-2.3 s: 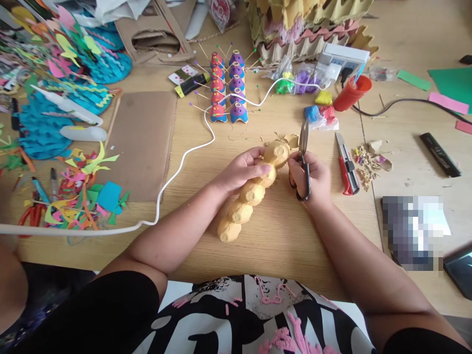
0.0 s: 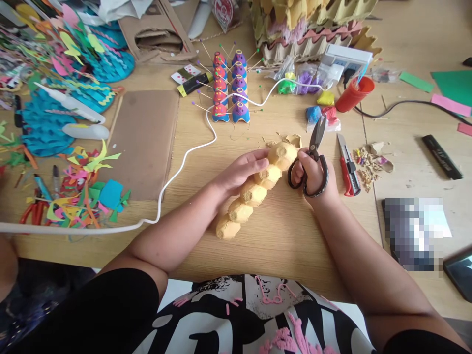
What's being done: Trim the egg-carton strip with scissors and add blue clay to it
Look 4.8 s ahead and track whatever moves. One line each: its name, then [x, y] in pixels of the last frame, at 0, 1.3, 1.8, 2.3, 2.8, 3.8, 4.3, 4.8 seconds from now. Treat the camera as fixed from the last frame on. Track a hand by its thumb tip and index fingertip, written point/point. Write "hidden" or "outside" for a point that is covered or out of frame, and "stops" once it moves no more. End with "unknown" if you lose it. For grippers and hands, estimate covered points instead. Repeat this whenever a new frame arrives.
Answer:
yellow egg-carton strip: [255, 192] [261, 179] [260, 177] [261, 179] [260, 179] [255, 165] [254, 156] [241, 143]
left hand: [274, 162]/[281, 158] [268, 163]/[278, 140] [263, 154]/[271, 134] [264, 155]/[272, 138] [266, 162]/[274, 142] [268, 150]/[272, 135] [281, 166]/[269, 125] [255, 136]/[256, 117]
right hand: [298, 146]/[299, 159] [292, 154]/[293, 163] [290, 154]/[292, 160] [291, 155]/[294, 160] [294, 154]/[293, 158] [300, 152]/[299, 165] [295, 155]/[297, 165] [295, 155]/[293, 158]

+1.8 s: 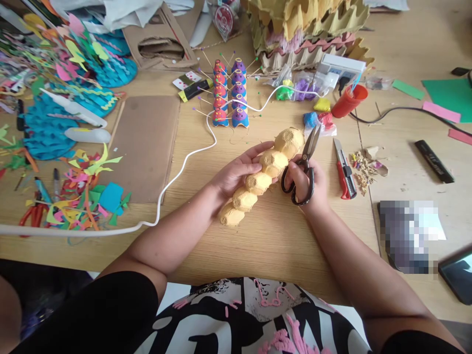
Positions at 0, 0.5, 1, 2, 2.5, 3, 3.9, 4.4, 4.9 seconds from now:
yellow egg-carton strip: [259, 181] [259, 182] [259, 182] [253, 169] [253, 160] [240, 147] [238, 152] stops
black-handled scissors: [304, 163] [305, 163] [305, 163] [311, 169] [308, 168] [309, 165] [283, 170] stops
left hand: [262, 159]/[269, 138] [262, 159]/[270, 143] [264, 166]/[272, 147] [266, 155]/[270, 140] [278, 171]/[267, 131] [254, 141]/[255, 122] [240, 139]/[256, 137] [238, 138]/[256, 137] [236, 139]/[257, 138]
right hand: [287, 159]/[290, 165] [289, 159]/[291, 164] [291, 159]/[291, 163] [297, 157]/[296, 169] [292, 159]/[294, 169] [293, 160]/[291, 162] [273, 172]/[282, 158] [274, 175]/[281, 161] [272, 176]/[280, 164]

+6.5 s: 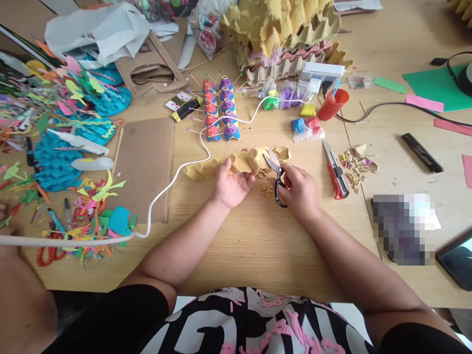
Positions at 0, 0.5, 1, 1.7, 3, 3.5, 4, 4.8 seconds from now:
left hand: [228, 152]/[244, 146] [232, 152]/[244, 146] [225, 150]/[244, 148] [230, 150]/[245, 145] [244, 164]/[246, 148] [245, 165]/[246, 149] [246, 165]/[250, 151] [243, 157]/[250, 151]

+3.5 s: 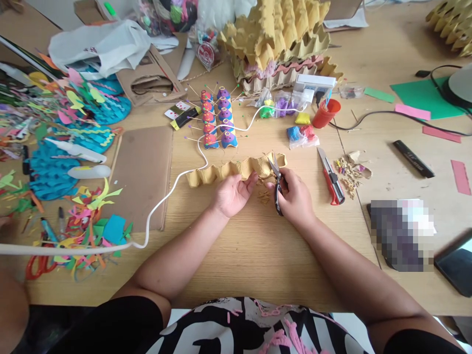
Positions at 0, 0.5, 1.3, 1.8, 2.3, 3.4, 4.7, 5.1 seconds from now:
yellow egg-carton strip: [231, 170] [231, 170] [231, 172] [231, 173] [231, 173] [227, 169] [218, 168] [218, 167]
black-handled scissors: [278, 178] [279, 178] [279, 176] [279, 175] [280, 175] [279, 179] [279, 192] [280, 189]
left hand: [242, 172]/[243, 157] [242, 172]/[246, 158] [239, 164]/[246, 158] [240, 167]/[248, 157] [241, 166]/[247, 158] [232, 163]/[240, 158] [224, 166]/[229, 163] [224, 165]/[230, 164]
right hand: [267, 182]/[272, 176] [267, 181]/[273, 174] [267, 179]/[272, 175] [267, 178]/[272, 173] [267, 178]/[272, 176] [265, 183]/[271, 181] [263, 200]/[272, 198] [264, 197]/[275, 197]

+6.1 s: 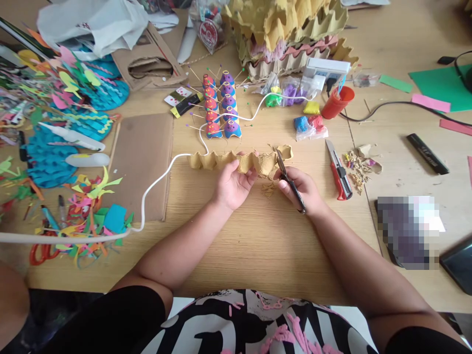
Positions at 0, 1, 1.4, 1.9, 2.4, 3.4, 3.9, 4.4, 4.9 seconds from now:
left hand: [239, 157]/[245, 153] [223, 147]/[246, 151] [219, 148]/[247, 155] [227, 151]/[253, 161] [254, 161]/[254, 159] [227, 151]/[245, 154] [223, 151]/[246, 152] [233, 153]/[243, 147] [233, 152]/[246, 149]
right hand: [272, 186]/[277, 184] [272, 180]/[276, 180] [268, 184]/[272, 181] [280, 175]/[287, 187] [284, 168]/[280, 178] [268, 179]/[273, 175] stops

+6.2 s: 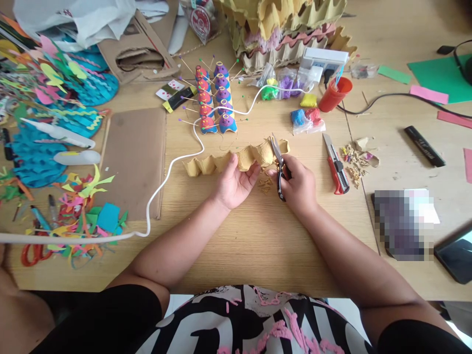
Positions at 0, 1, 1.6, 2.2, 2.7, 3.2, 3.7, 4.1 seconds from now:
yellow egg-carton strip: [229, 160] [228, 160] [227, 159] [237, 159] [249, 152] [241, 149] [250, 154] [263, 165]
black-handled scissors: [281, 166] [281, 168] [284, 167] [296, 164] [307, 160] [295, 168] [287, 155] [283, 161]
left hand: [235, 148]/[246, 142] [232, 146]/[244, 142] [219, 143]/[241, 140] [235, 145]/[255, 150] [243, 151]/[250, 160] [234, 145]/[243, 148] [249, 160]/[248, 155] [264, 172]/[272, 173]
right hand: [266, 167]/[273, 162] [265, 168]/[273, 171] [269, 167]/[275, 172] [287, 160]/[285, 171] [302, 150]/[299, 168] [281, 165]/[283, 168] [282, 167]/[284, 152] [280, 172]/[285, 164]

